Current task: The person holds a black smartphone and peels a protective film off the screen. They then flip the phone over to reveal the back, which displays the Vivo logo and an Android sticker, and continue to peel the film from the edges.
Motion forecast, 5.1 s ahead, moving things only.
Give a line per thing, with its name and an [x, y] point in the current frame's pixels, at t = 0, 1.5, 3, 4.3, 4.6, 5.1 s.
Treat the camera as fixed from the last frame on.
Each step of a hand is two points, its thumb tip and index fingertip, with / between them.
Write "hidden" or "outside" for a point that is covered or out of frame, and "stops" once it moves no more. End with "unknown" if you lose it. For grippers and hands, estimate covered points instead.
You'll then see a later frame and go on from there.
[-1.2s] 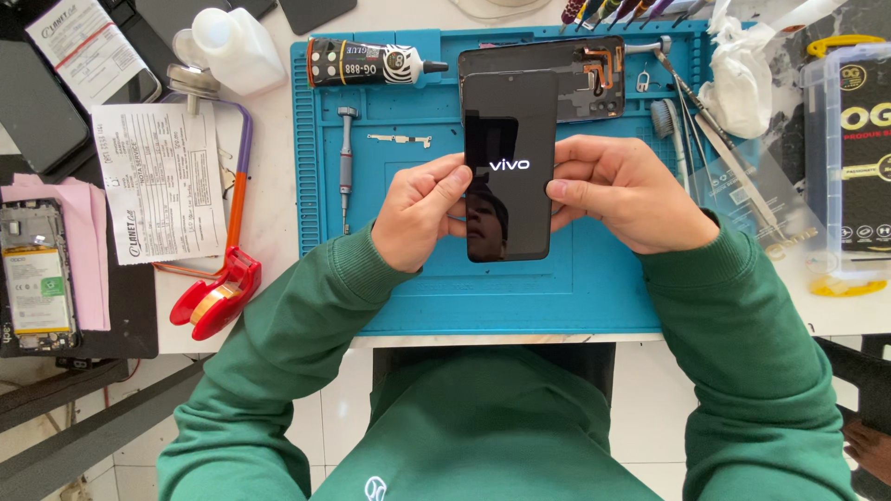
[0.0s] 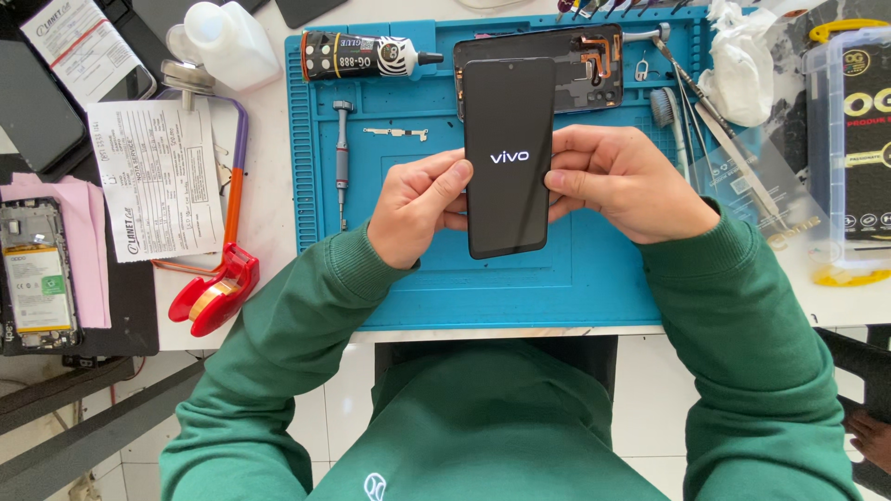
black Vivo smartphone: [508, 159] [510, 163] [513, 172] [502, 205] [508, 217] [505, 243]
left hand: [462, 174]/[488, 152] [467, 180]/[489, 159] [461, 188]/[484, 170] [456, 186]/[485, 196] [461, 194]/[487, 210] [480, 211]/[492, 238]
right hand: [546, 184]/[518, 161] [561, 147]/[540, 179] [577, 131]/[557, 141] [581, 151]/[570, 148] [574, 148]/[567, 162] [562, 177]/[550, 167]

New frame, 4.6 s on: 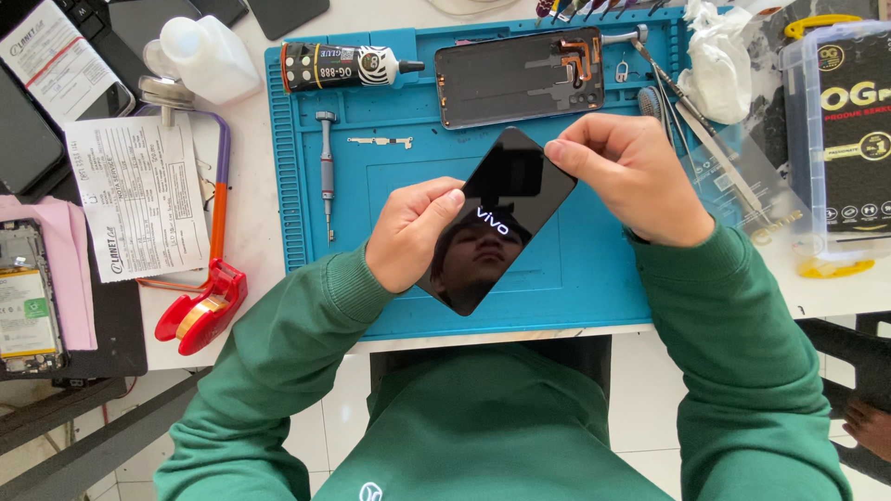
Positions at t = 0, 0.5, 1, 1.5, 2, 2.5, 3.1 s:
black Vivo smartphone: [494, 223] [493, 249] [491, 261] stops
left hand: [448, 200]/[474, 215] [467, 217]/[480, 244] [476, 224]/[458, 255] [481, 226]/[457, 256] stops
right hand: [557, 152]/[551, 167] [546, 182]/[533, 172] [535, 196]/[530, 198] [527, 203]/[537, 209] stops

